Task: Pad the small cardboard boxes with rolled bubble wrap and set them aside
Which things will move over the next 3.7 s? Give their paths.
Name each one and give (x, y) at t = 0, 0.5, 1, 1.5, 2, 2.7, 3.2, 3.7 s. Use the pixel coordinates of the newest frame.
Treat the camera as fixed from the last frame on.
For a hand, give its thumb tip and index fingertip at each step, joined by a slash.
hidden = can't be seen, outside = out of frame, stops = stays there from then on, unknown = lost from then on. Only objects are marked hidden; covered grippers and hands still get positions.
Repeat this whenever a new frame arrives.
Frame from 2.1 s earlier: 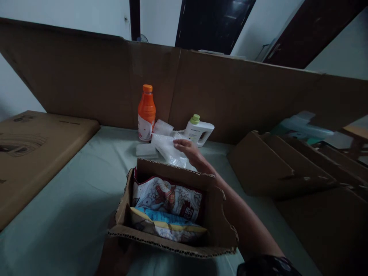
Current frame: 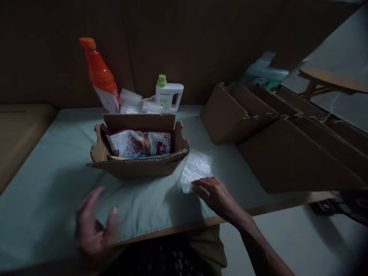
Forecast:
bubble wrap strip: (195, 171) (184, 196) (185, 202) (187, 198) (186, 192) (182, 197) (183, 218) hidden
left hand: (121, 202)/(109, 184) (168, 221)/(179, 211) (170, 212)/(173, 199) (175, 219)/(178, 206) (176, 204)/(179, 193) (174, 201)/(173, 189) (181, 218)/(182, 199) (121, 197)/(117, 183)
right hand: (194, 187)/(189, 187) (186, 220)/(179, 210) (198, 213)/(192, 205) (191, 220)/(183, 217) (193, 212)/(187, 206) (194, 204)/(187, 198) (190, 224)/(186, 212) unknown

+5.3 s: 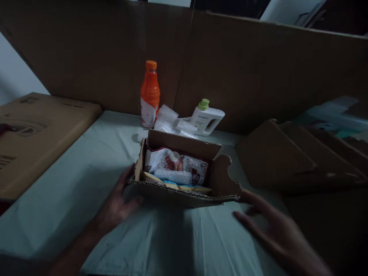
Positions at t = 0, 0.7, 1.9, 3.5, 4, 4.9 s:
small cardboard box with white and blue snack bags: (181, 175) (140, 167) hidden (81, 103) stops
small cardboard box with white carton: (276, 157) (276, 157) (276, 157) (276, 157) (313, 166) (258, 211)
left hand: (141, 194)/(136, 171) (116, 203)/(115, 192) unknown
right hand: (224, 212)/(225, 196) (165, 180)/(167, 171) (98, 144)/(96, 134) (185, 115)/(185, 116) (257, 162)/(261, 149) (326, 253)/(296, 232)

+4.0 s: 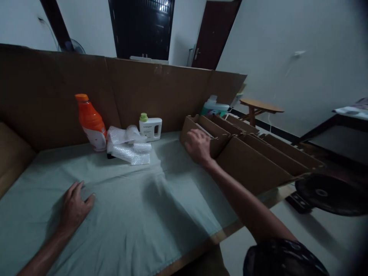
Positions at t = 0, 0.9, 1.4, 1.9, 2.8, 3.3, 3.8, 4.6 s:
small cardboard box with white carton: (202, 136) (188, 174) (171, 177) (130, 163) (124, 165) (111, 167) (124, 162) (125, 161)
bubble wrap strip: hidden hidden hidden hidden (169, 166) (169, 166) (172, 168) (164, 213)
left hand: (92, 193)/(85, 182) (152, 211)/(143, 184) (154, 211)/(141, 187) (116, 188)/(104, 178) (112, 190)/(103, 185) (98, 189)/(91, 183) (111, 189)/(103, 190) (156, 249)/(159, 216)
right hand: (185, 145)/(185, 136) (223, 179)/(215, 177) (199, 179)/(189, 176) (159, 142)/(154, 146) (180, 188)/(176, 178) (149, 195)/(147, 175) (188, 183)/(185, 186) unknown

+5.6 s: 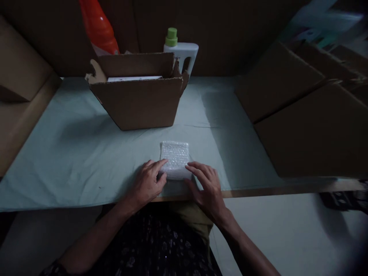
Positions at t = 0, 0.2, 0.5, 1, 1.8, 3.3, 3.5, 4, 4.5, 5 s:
small cardboard box with white carton: (141, 94) (141, 94) (141, 94) (141, 94) (141, 94) (141, 94) (141, 94) (141, 94) (145, 98) (126, 106)
bubble wrap strip: (175, 160) (173, 158) (174, 163) (182, 166) (177, 166) (169, 73) hidden hidden hidden hidden
left hand: (163, 172)/(169, 160) (165, 170)/(168, 157) (164, 182)/(169, 165) (165, 178)/(177, 173) (171, 177)/(172, 166) (128, 134)/(134, 134) (129, 134)/(135, 134) (115, 123)/(108, 112) (128, 125)/(119, 112) (112, 145)/(101, 127)
right hand: (187, 177)/(182, 169) (182, 177)/(177, 171) (182, 180)/(178, 176) (182, 184)/(179, 176) (186, 173)/(183, 169) (175, 67)/(179, 71) (170, 76)/(172, 76) (193, 93)/(194, 88) (174, 117)/(174, 105) (164, 133)/(166, 123)

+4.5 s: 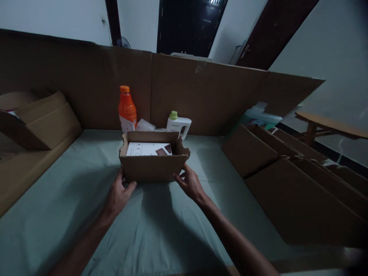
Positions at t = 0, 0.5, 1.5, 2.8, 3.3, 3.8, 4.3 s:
small cardboard box with white carton: (154, 159) (142, 168) (151, 170) (16, 152) (4, 156) stops
left hand: (136, 180)/(128, 166) (119, 202)/(111, 182) (103, 211)/(101, 193) outside (83, 210)/(85, 192) (159, 193)/(163, 190) (172, 197)/(174, 190)
right hand: (176, 175)/(175, 164) (169, 193)/(170, 182) (153, 201)/(161, 185) (34, 179)/(22, 160) (90, 204)/(85, 195) (113, 210)/(110, 200) (172, 188)/(172, 188)

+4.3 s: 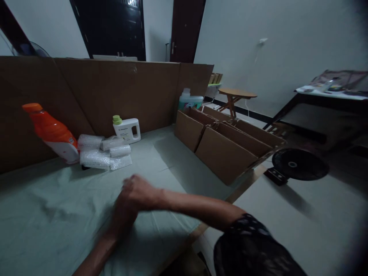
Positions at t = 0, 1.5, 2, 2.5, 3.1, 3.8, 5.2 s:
small cardboard box with red snack bags: (193, 129) (125, 195) (109, 206) (86, 220) (94, 195) (97, 168) (97, 168)
bubble wrap strip: (120, 155) (120, 155) (121, 152) (157, 159) (151, 162) (153, 165) (138, 201)
left hand: (137, 197)/(139, 189) (95, 239)/(92, 228) unknown
right hand: (130, 190)/(130, 189) (148, 185)/(145, 189) (127, 151)/(124, 145) (162, 148)/(165, 152) (130, 195)/(130, 184) (159, 164)/(159, 163) (162, 178)/(164, 180)

